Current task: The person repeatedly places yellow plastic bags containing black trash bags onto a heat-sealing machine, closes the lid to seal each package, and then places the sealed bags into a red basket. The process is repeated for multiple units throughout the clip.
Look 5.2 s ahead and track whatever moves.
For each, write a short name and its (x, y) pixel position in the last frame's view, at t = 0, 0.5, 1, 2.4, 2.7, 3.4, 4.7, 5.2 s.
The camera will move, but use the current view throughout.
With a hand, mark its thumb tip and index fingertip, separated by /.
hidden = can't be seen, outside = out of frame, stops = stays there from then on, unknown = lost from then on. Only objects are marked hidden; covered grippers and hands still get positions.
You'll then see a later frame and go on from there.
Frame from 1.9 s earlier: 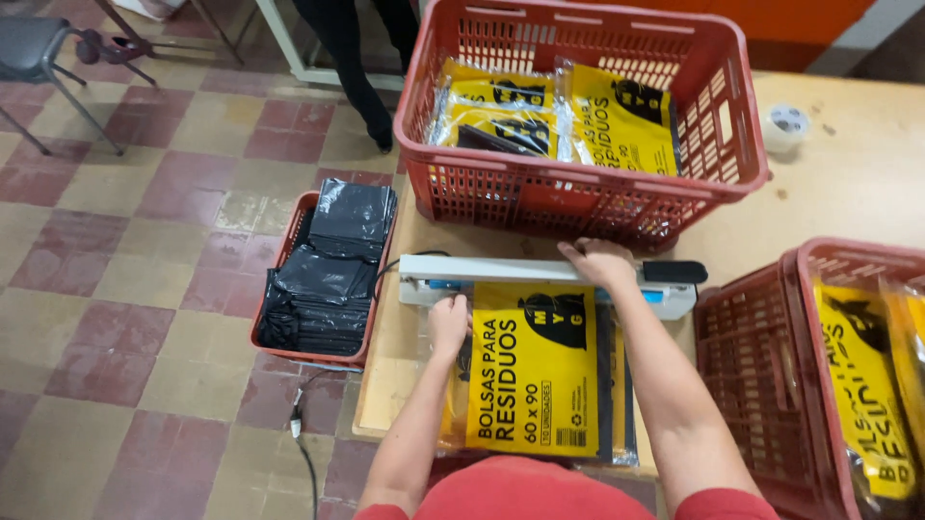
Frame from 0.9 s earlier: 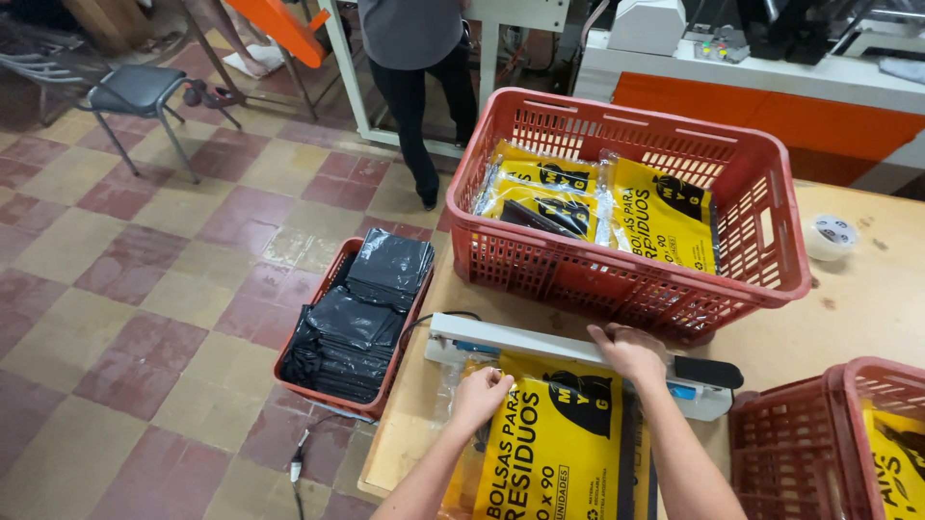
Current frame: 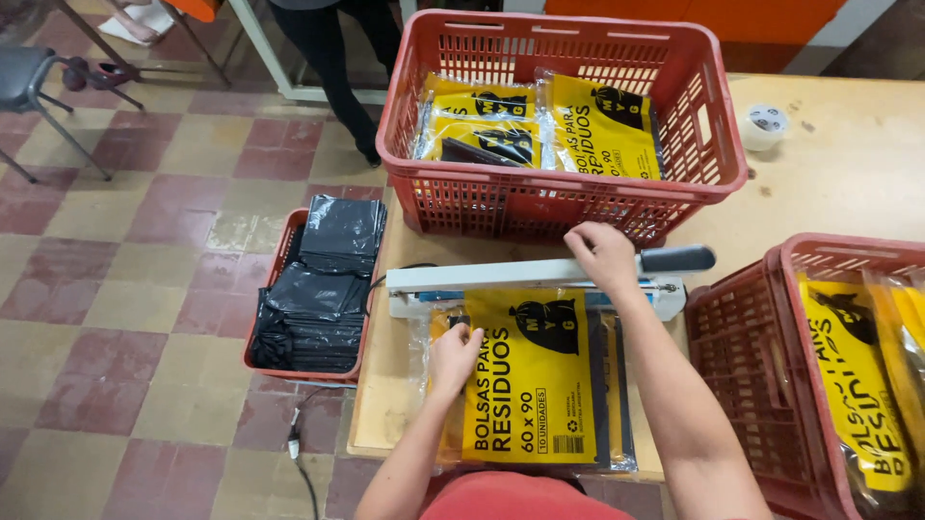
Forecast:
white heat sealer with black-handled lever: (546, 274) (660, 312) (660, 312) (660, 312) (660, 312) (660, 312) (660, 312) (547, 270)
yellow 60x90 trash bag package: (528, 376) (537, 380) (528, 312) (493, 114) stops
yellow 60x90 trash bag package: hidden hidden hidden hidden (829, 393) (575, 364) (526, 368) (527, 368)
left hand: (483, 333)/(477, 342) (496, 358)/(507, 361) (488, 336)/(490, 339) (833, 516)/(845, 499) (859, 489)/(829, 393) (539, 350)/(519, 318) (456, 303)/(463, 310) (455, 301)/(461, 313)
right hand: (566, 234)/(566, 234) (585, 358)/(616, 339) (630, 384)/(634, 363) unknown

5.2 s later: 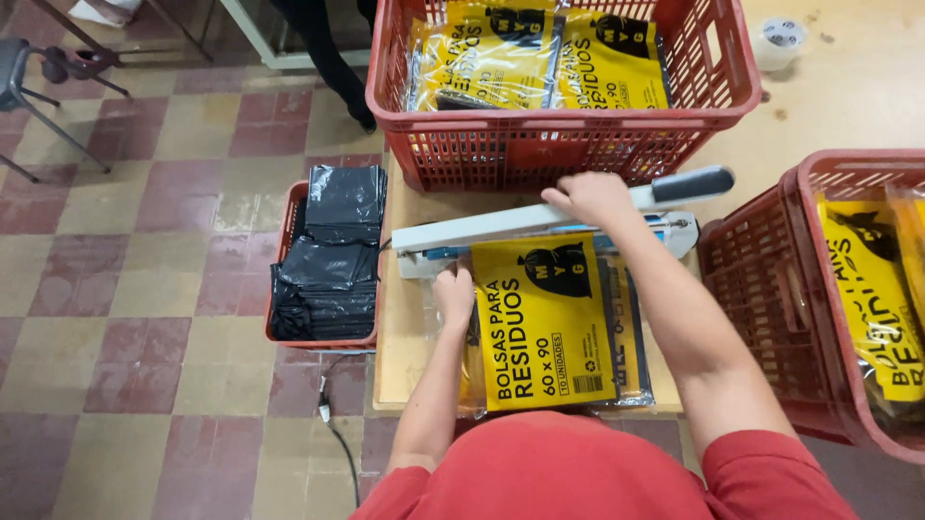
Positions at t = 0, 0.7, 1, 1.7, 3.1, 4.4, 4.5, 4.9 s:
yellow 60x90 trash bag package: (541, 321) (554, 321) (554, 322) (557, 319) (545, 352) (532, 209) (567, 70) (604, 68)
left hand: (464, 262)/(471, 273) (509, 285)/(497, 298) (509, 287)/(497, 298) (507, 289)/(496, 303) (487, 367)/(500, 355) (365, 413)/(319, 391) (376, 410)/(337, 390) (407, 394)/(396, 372)
right hand: (545, 192)/(569, 200) (532, 212)/(558, 208) (533, 213)/(559, 209) (535, 213)/(560, 214) (553, 357)/(566, 352) (598, 230)/(584, 218) (652, 124)/(647, 113) (855, 124)/(869, 109)

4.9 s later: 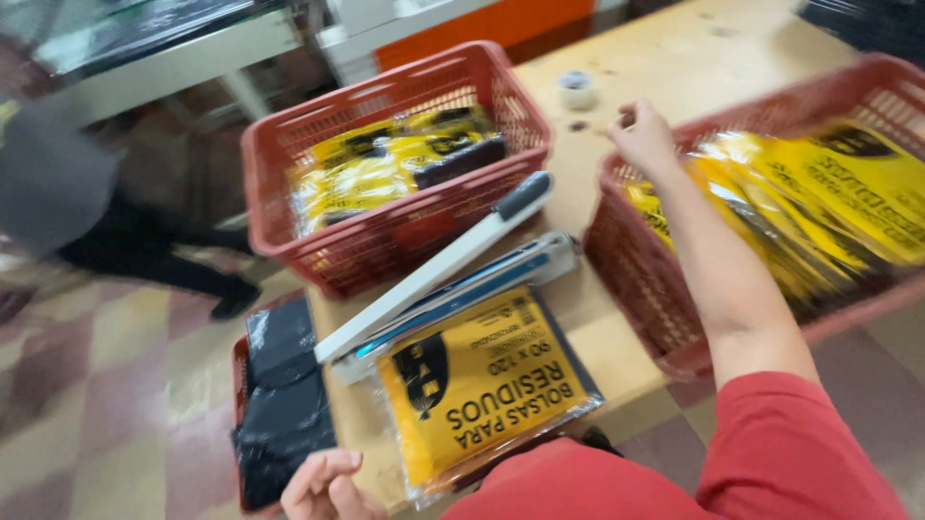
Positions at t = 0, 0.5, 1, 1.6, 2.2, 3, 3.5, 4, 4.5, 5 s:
yellow 60x90 trash bag package: hidden (798, 217) (825, 214) (631, 287) (476, 373) stops
left hand: (332, 474)/(318, 459) (514, 389)/(517, 385) (632, 353)/(634, 353) (619, 334)/(599, 301) (430, 365)/(422, 349) (393, 348)/(388, 348) (515, 388)/(501, 347) (394, 348)/(387, 350) (380, 351)/(388, 352) (379, 350)/(387, 352)
right hand: (616, 123)/(622, 111) (774, 185)/(788, 204) (804, 167)/(792, 185) (595, 365)/(603, 358) (497, 325)/(497, 314) (488, 287)/(488, 284) (491, 269)/(488, 268) (493, 283)/(493, 278) (486, 277)/(488, 271) (415, 264)/(441, 262)

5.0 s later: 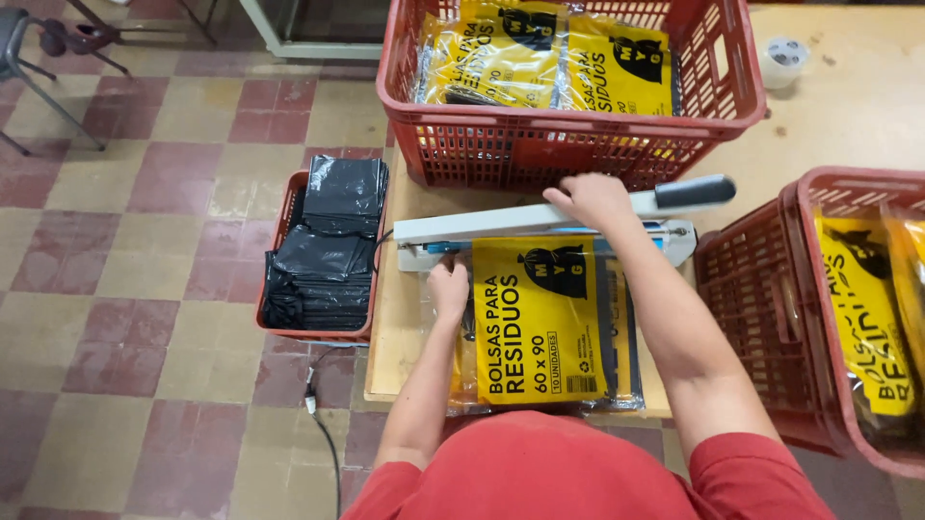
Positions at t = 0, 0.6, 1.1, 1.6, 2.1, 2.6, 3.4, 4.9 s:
white heat sealer with black-handled lever: (556, 218) (557, 228) (554, 226) (557, 226) (574, 203) (564, 208) stops
yellow 60x90 trash bag package: (539, 318) (554, 311) (550, 306) (550, 310) (537, 314) (542, 335) outside (485, 66)
left hand: (461, 255)/(466, 260) (496, 272)/(486, 289) (508, 277)/(489, 298) (512, 284)/(493, 301) (511, 291)/(501, 295) (516, 343)/(501, 328) outside (728, 357)/(750, 302)
right hand: (547, 190)/(569, 198) (533, 212)/(562, 204) (534, 209)/(561, 216) (534, 212)/(563, 214) (552, 192)/(559, 181) (533, 277)/(566, 286) (880, 378)/(885, 398) (829, 405)/(811, 417)

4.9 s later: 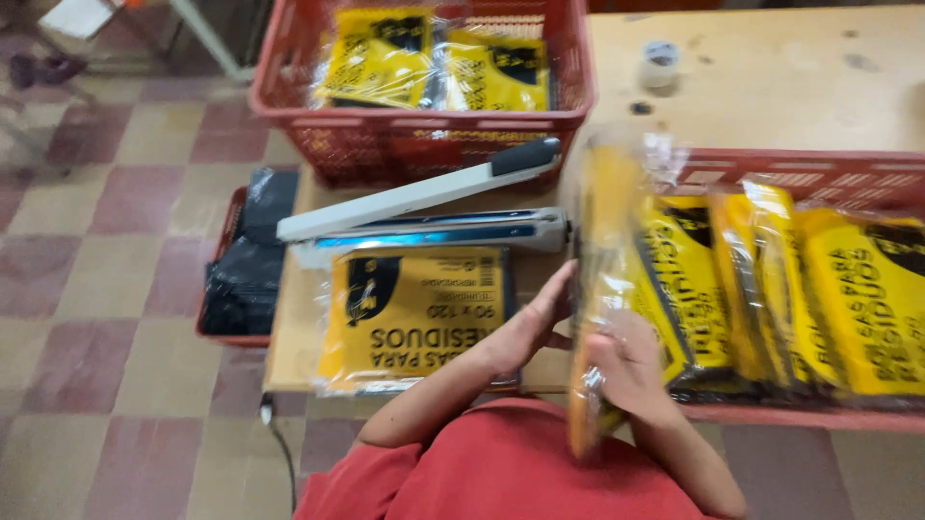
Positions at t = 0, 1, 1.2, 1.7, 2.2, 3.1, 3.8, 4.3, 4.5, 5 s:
white heat sealer with black-handled lever: (419, 196) (419, 196) (419, 196) (419, 196) (419, 196) (424, 195) (419, 218) stops
yellow 60x90 trash bag package: (614, 282) (442, 322) (439, 328) (431, 322) (432, 313) (437, 313) (441, 319) (437, 306) (438, 306) (446, 306)
left hand: (524, 307)/(575, 266) (376, 306)/(367, 309) (366, 303)/(361, 310) (343, 270)/(329, 266) (339, 262)/(341, 268) (344, 253)/(355, 261) (377, 270)/(375, 283) (380, 274)/(376, 287) (382, 277)/(377, 290) (389, 276)/(385, 291)
right hand: (596, 341)/(595, 356) (464, 292)/(484, 275) (466, 299)/(475, 289) (463, 253)/(467, 251) (470, 237)/(469, 230) (410, 172)/(429, 173) (393, 193)/(441, 198) (402, 197)/(442, 200) stops

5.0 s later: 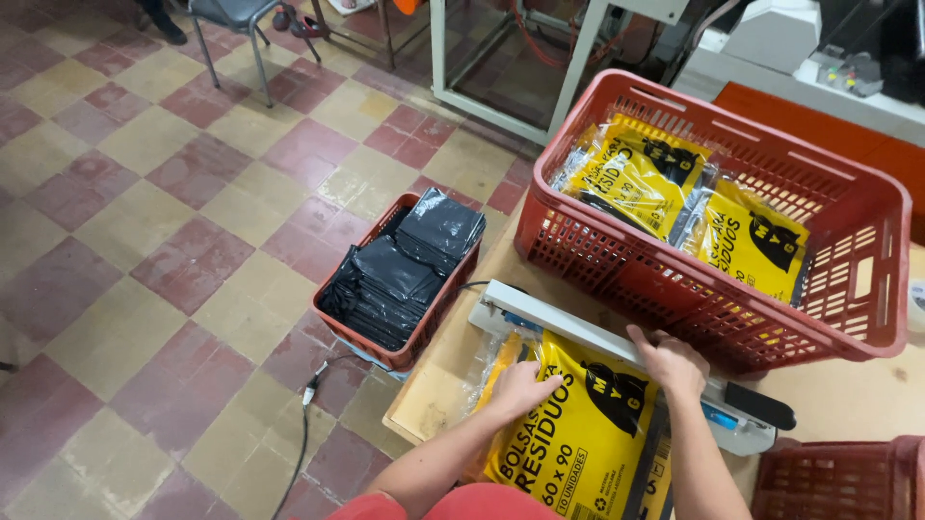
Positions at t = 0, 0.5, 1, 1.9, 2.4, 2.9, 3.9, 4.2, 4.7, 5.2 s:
white heat sealer with black-handled lever: (632, 355) (650, 347) (661, 347) (661, 347) (661, 347) (661, 347) (654, 344) (638, 348) (629, 354) (630, 354)
yellow 60x90 trash bag package: (581, 430) (591, 425) (568, 441) (524, 429) (607, 290) (641, 174) stops
yellow 60x90 trash bag package: hidden hidden outside outside outside (563, 450) (566, 433) (569, 430) (573, 418) (573, 417)
left hand: (563, 384)/(545, 392) (566, 379)/(555, 379) (562, 419)/(550, 414) (513, 389)/(526, 393) (449, 412)/(422, 375) (511, 378)/(502, 362) (524, 335)/(524, 340) (524, 332)/(523, 343) (547, 365)/(537, 372) (556, 379)/(537, 379)
right hand: (628, 325)/(651, 341) (628, 328)/(648, 316) (580, 387)/(606, 406) (614, 441)/(624, 403) (671, 318)/(675, 315) (680, 394)/(680, 402) (657, 317)/(669, 334) (634, 316)/(649, 338) (620, 326)/(639, 334) (620, 326)/(639, 341)

